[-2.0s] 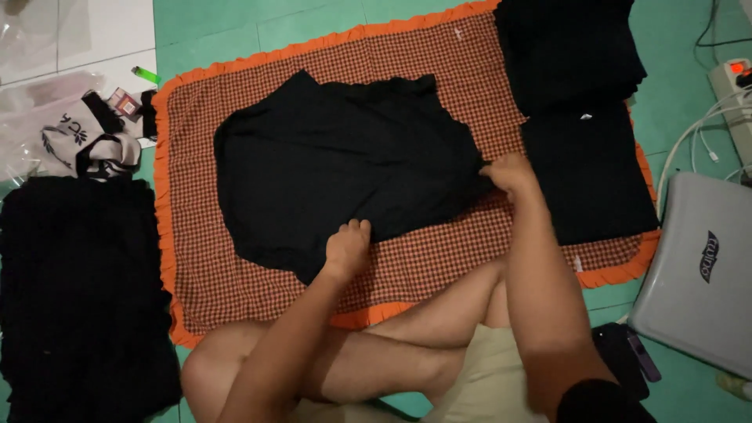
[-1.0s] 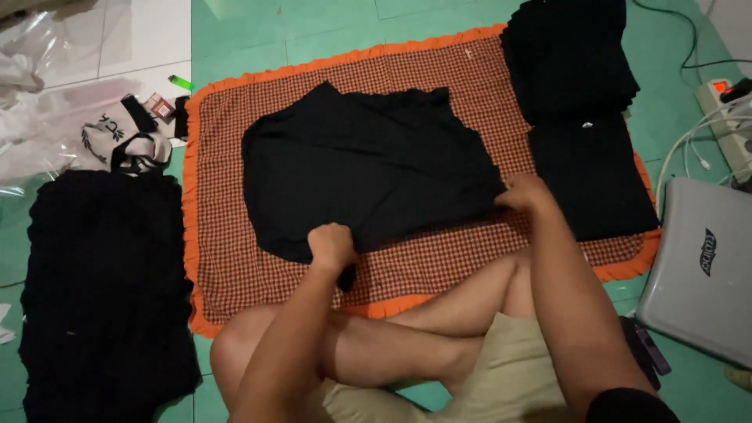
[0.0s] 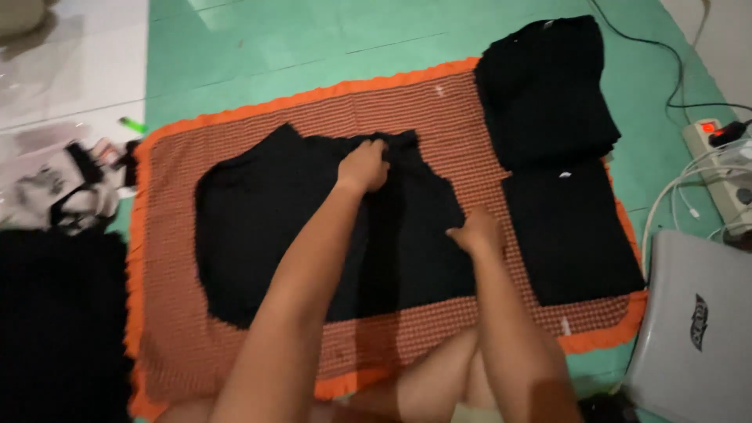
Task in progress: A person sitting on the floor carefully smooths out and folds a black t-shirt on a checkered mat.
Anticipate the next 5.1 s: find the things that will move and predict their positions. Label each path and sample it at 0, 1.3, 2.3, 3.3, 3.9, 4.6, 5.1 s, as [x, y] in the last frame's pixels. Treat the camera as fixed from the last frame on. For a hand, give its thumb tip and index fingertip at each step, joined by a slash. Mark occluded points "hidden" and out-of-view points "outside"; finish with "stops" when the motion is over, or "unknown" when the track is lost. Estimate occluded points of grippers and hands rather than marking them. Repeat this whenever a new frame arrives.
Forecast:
black t-shirt: [333, 229] [345, 208] [348, 202] [345, 220] [342, 222] [339, 221] [326, 239]
left hand: [388, 164]/[381, 151] [419, 108]/[414, 109] [439, 90]/[439, 90] [309, 326]/[294, 303] [282, 323]/[280, 320] [280, 322]/[279, 325] [252, 314]/[234, 325]
right hand: [453, 233]/[475, 221] [473, 235]/[457, 230] [467, 219]/[477, 226] [465, 278]/[483, 259] [474, 269]/[485, 260] [471, 278]/[490, 271] [458, 265]/[473, 260]

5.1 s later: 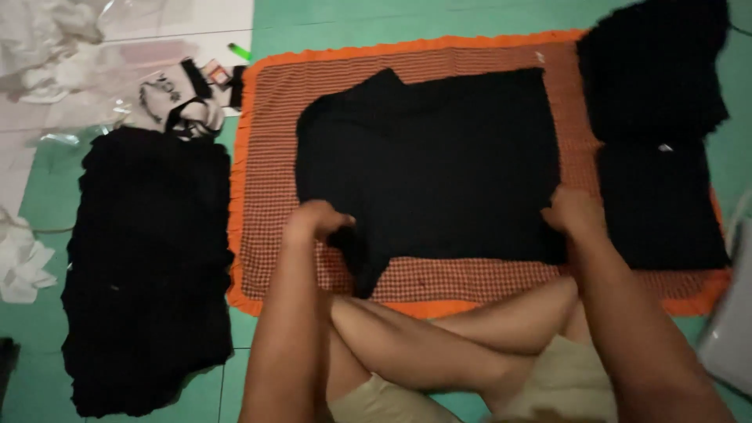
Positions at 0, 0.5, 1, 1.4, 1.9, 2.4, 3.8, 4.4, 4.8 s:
black t-shirt: [427, 170] [414, 160] [408, 155] [408, 156] [404, 159] [417, 169] [429, 161] [426, 159] [423, 165]
left hand: [356, 225]/[332, 236] [316, 217]/[308, 226] [291, 203]/[292, 208] [276, 199]/[275, 205] [289, 215]/[282, 217] [291, 222]/[290, 224] [340, 102]/[335, 98] [357, 51]/[352, 52] [332, 46]/[329, 28]
right hand: [546, 212]/[558, 212] [331, 127]/[324, 110] [312, 115]/[308, 114] [306, 101]/[303, 100] [304, 213]/[314, 208] [307, 227]/[311, 232] [532, 128]/[538, 102] [490, 126]/[500, 98] [489, 125]/[499, 97]

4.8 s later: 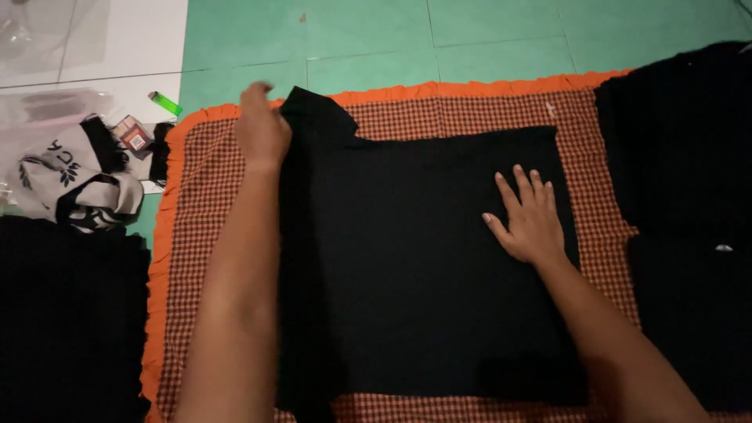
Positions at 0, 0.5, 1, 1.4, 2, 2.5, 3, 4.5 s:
black t-shirt: [399, 268] [406, 269] [403, 258] [408, 255] [405, 257] [409, 263] [412, 290] [403, 277]
left hand: [274, 109]/[267, 88] [250, 159]/[236, 167] [345, 141]/[360, 129] [345, 142]/[341, 129] [404, 192]/[382, 154] [467, 288]/[459, 276] [537, 407]/[537, 403] [318, 385]/[309, 384]
right hand: [485, 216]/[498, 177] [487, 217]/[500, 178] [523, 151]/[536, 132] [539, 132]/[550, 131] [468, 182]/[486, 144] [590, 233]/[605, 252] [564, 350]/[581, 348] [580, 420]/[583, 402]

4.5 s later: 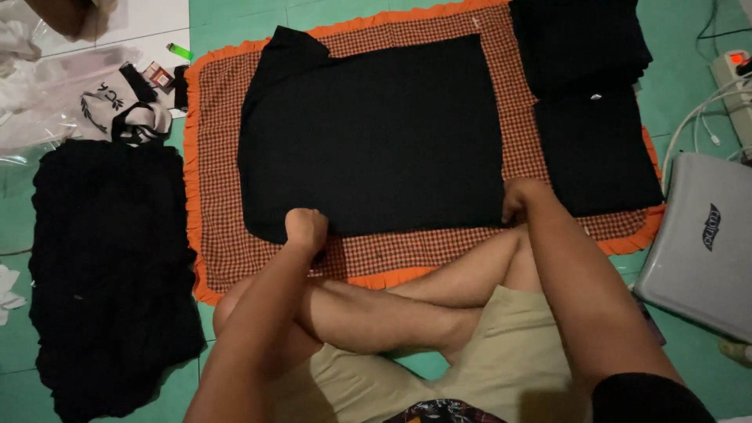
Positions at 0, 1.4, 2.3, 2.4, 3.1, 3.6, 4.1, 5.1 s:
black t-shirt: [370, 143] [367, 142] [365, 144] [367, 141] [354, 134] stops
left hand: [318, 235]/[312, 235] [337, 195]/[323, 193] [278, 167]/[266, 171] [258, 171]/[255, 177] [239, 188]/[235, 196] [230, 193]/[228, 197] [228, 190]/[230, 196] [237, 176]/[234, 196]
right hand: [504, 227]/[509, 221] [436, 166]/[460, 129] [387, 127]/[389, 110] [354, 106]/[351, 91] [251, 98]/[248, 98] [266, 82]/[260, 69] [250, 45]/[249, 41] [254, 98]/[242, 100]

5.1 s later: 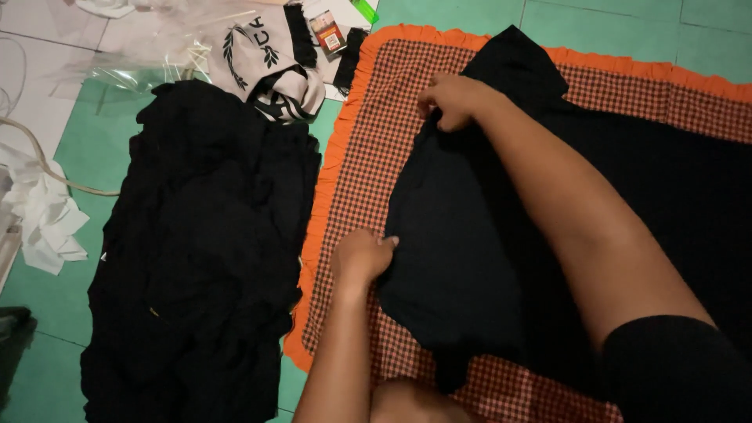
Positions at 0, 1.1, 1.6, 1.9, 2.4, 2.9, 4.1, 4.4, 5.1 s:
black t-shirt: [572, 241] [575, 243] [584, 246] [580, 254] [578, 247] [578, 247] [564, 242] [556, 232] [563, 232]
left hand: [396, 238]/[381, 260] [386, 285]/[366, 288] [400, 295]/[377, 304] [393, 301]/[388, 309] [400, 299]/[389, 289] [392, 297]/[390, 294] [522, 310]/[517, 285] [522, 370]/[538, 332] [499, 347]/[508, 327]
right hand: [442, 122]/[421, 115] [392, 323]/[409, 308] [417, 313]/[418, 303] [458, 365]/[462, 352] [436, 361]/[443, 341] [451, 356]/[453, 347] [610, 309]/[618, 303] [725, 401]/outside [706, 418]/[722, 415]

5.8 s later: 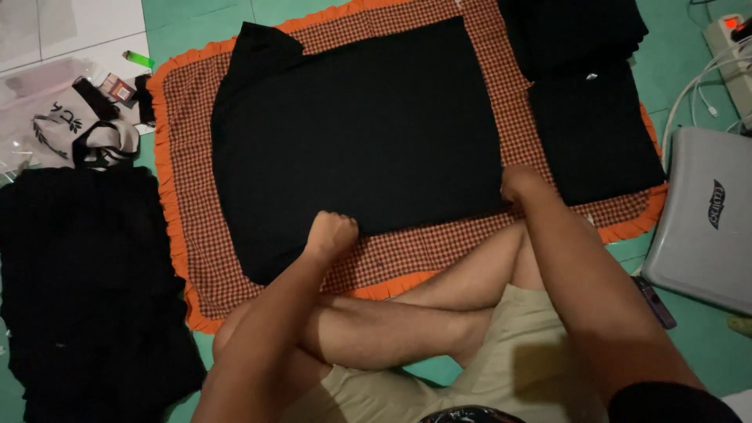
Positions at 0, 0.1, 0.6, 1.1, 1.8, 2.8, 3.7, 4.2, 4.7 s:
left hand: [347, 231]/[347, 231] [349, 240]/[345, 246] [349, 199]/[332, 161] [329, 175]/[300, 147] [325, 159]/[293, 137] [333, 109]/[308, 81] [320, 134]/[289, 107] [320, 136]/[294, 120] [318, 135]/[290, 113]
right hand: [508, 193]/[509, 195] [508, 193]/[510, 196] [389, 177]/[403, 140] [430, 130]/[450, 97] [411, 70]/[422, 35] [422, 54]/[439, 21] [297, 82]/[281, 56] [255, 115]/[239, 97] [266, 97]/[254, 66]

